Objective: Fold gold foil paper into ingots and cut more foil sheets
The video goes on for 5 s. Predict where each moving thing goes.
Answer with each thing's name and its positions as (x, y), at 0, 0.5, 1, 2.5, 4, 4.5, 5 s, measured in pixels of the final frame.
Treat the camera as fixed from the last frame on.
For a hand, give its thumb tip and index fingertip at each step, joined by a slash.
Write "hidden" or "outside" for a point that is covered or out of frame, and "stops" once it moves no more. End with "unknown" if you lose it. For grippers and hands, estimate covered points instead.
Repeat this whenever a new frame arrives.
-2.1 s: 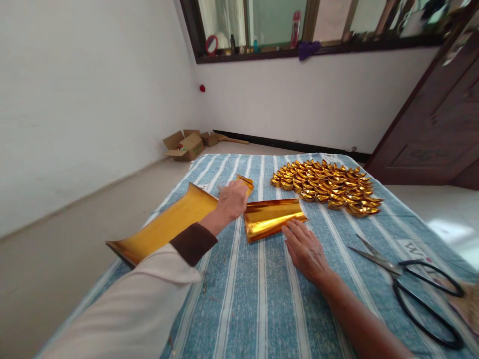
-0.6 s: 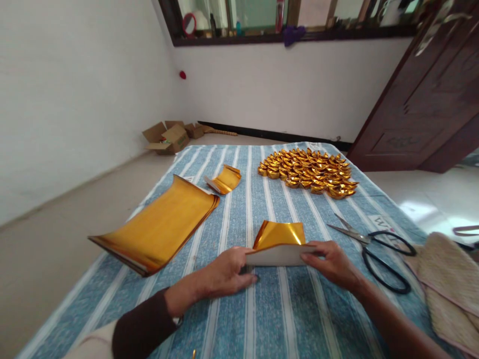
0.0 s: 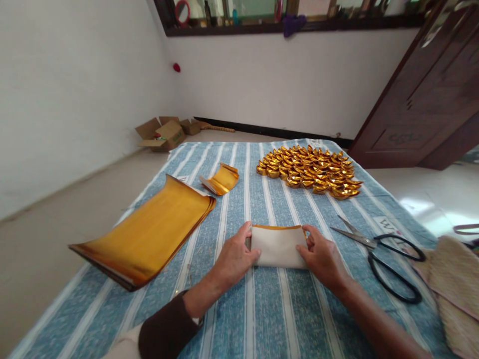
left hand: (256, 252)/(255, 224) (256, 249)/(259, 246) (255, 250)/(260, 247) (260, 255)/(273, 247) (283, 264)/(278, 240) (272, 267)/(275, 241) (255, 270)/(262, 239)
right hand: (301, 245)/(300, 229) (302, 244)/(300, 237) (301, 244)/(301, 252) (301, 245)/(301, 251) (289, 259)/(290, 256) (305, 261)/(300, 248) (309, 262)/(301, 248)

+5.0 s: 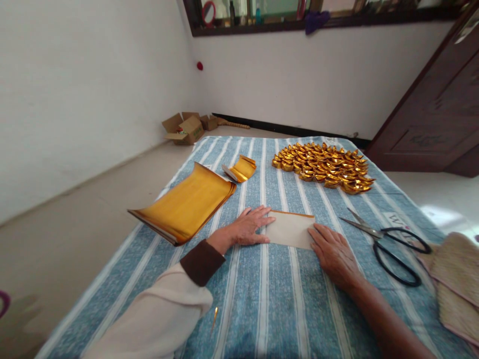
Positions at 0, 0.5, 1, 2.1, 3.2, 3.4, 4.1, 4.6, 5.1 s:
black-handled scissors: (376, 234) (376, 234) (376, 234) (358, 247) (339, 229) (335, 225) (332, 226) (350, 227) (351, 225)
gold foil sheet with white backing: (290, 229) (289, 228) (293, 227) (294, 225) (294, 211) stops
left hand: (267, 243)/(274, 220) (261, 243)/(273, 220) (298, 236)/(301, 222) (298, 238)/(301, 218) (304, 229)/(303, 209) stops
right hand: (315, 242)/(308, 231) (317, 243)/(308, 232) (328, 239)/(325, 231) (373, 267)/(371, 265) (351, 243)/(349, 243) (346, 238)/(344, 238) (338, 233)/(343, 241) (358, 235)/(361, 243) (358, 231)/(362, 240)

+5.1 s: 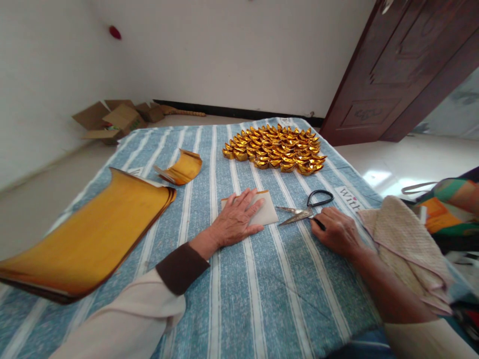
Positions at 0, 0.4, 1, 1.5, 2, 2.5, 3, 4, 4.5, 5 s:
black-handled scissors: (308, 213) (306, 215) (308, 213) (305, 211) (304, 215) (295, 219) (294, 219) (301, 209) (300, 210) (309, 207)
left hand: (262, 228)/(263, 202) (261, 228)/(263, 201) (262, 227)/(263, 201) (260, 226)/(259, 198) (260, 225)/(260, 197) (261, 224)/(261, 204) (261, 224)/(261, 203) (260, 224)/(258, 193) (260, 227)/(259, 194) (255, 227)/(260, 204)
right hand: (314, 218)/(319, 226) (313, 220)/(318, 229) (314, 219)/(318, 228) (312, 217)/(316, 225) (312, 219)/(315, 227) (303, 223)/(308, 231) (302, 223)/(307, 231) (307, 213)/(310, 220) (307, 215)/(310, 223) (314, 214)/(314, 220)

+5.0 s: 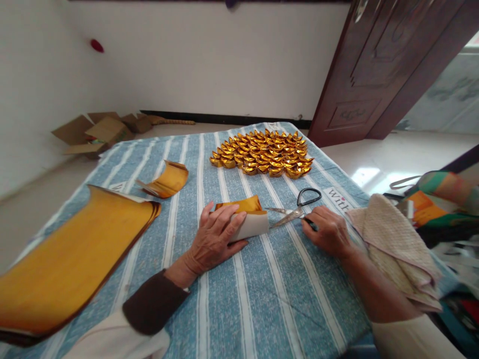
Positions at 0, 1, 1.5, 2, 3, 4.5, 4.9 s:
black-handled scissors: (299, 212) (285, 226) (285, 228) (283, 229) (289, 236) (280, 240) (277, 239)
left hand: (245, 238)/(247, 214) (249, 231)/(257, 219) (252, 234)/(258, 217) (253, 235)/(259, 219) (254, 235)/(260, 219) (249, 232)/(257, 217) (249, 231)/(257, 216)
right hand: (305, 219)/(305, 225) (292, 231)/(298, 239) (292, 232)/(299, 241) (290, 234)/(298, 244) (295, 242)/(304, 254) (288, 245)/(295, 258) (284, 244)/(291, 255)

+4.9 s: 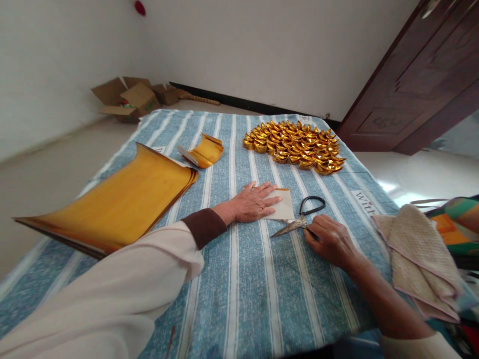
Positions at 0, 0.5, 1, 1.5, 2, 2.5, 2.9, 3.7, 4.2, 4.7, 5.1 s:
black-handled scissors: (301, 222) (295, 221) (293, 221) (292, 222) (286, 223) (281, 223) (279, 223) (275, 221) (275, 223) (318, 217) (348, 210)
left hand: (274, 211)/(281, 200) (275, 210)/(282, 200) (274, 210)/(281, 200) (275, 210)/(282, 200) (275, 210)/(283, 200) (276, 209)/(283, 200) (276, 209)/(283, 200) (275, 208)/(282, 200) (275, 208)/(282, 200) (272, 197)/(276, 186) (263, 228)/(265, 201)
right hand: (308, 228)/(312, 239) (302, 227)/(306, 239) (300, 228)/(305, 240) (297, 230)/(301, 241) (291, 228)/(295, 239) (286, 228)/(289, 238) (284, 228)/(286, 238) (279, 228)/(282, 238) (278, 230)/(280, 241) (322, 227)/(322, 235) (345, 214)/(346, 219)

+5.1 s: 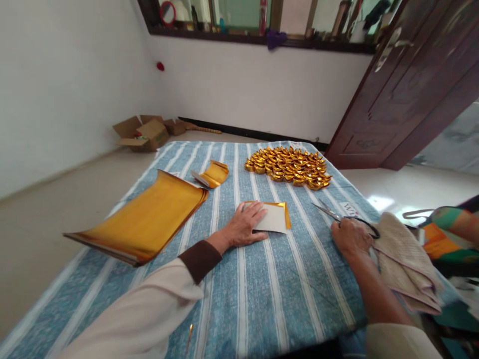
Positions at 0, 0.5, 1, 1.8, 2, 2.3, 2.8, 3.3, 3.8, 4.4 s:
gold foil sheet with white backing: (268, 217) (262, 219) (260, 204) (243, 220) (243, 228) (238, 228) (240, 225) (237, 222) (236, 218) (239, 218)
small cut gold foil piece: (287, 215) (287, 215) (262, 224) (242, 164) (223, 164) (211, 173) stops
left hand: (266, 238)/(267, 213) (257, 221)/(261, 218) (247, 204)/(252, 208) (235, 220)/(234, 224) (232, 226)/(231, 229) (230, 224)/(230, 228) (230, 223)/(231, 225) (231, 220)/(232, 220) (232, 216)/(232, 216) (233, 217)/(234, 217)
right hand: (336, 222)/(339, 227) (302, 228)/(299, 214) (277, 220)/(269, 212) (261, 167)/(258, 156) (239, 164)/(233, 157) (226, 170)/(219, 166) (244, 176)/(241, 174) (314, 221)/(315, 214) (323, 214)/(321, 211) (327, 212)/(326, 211)

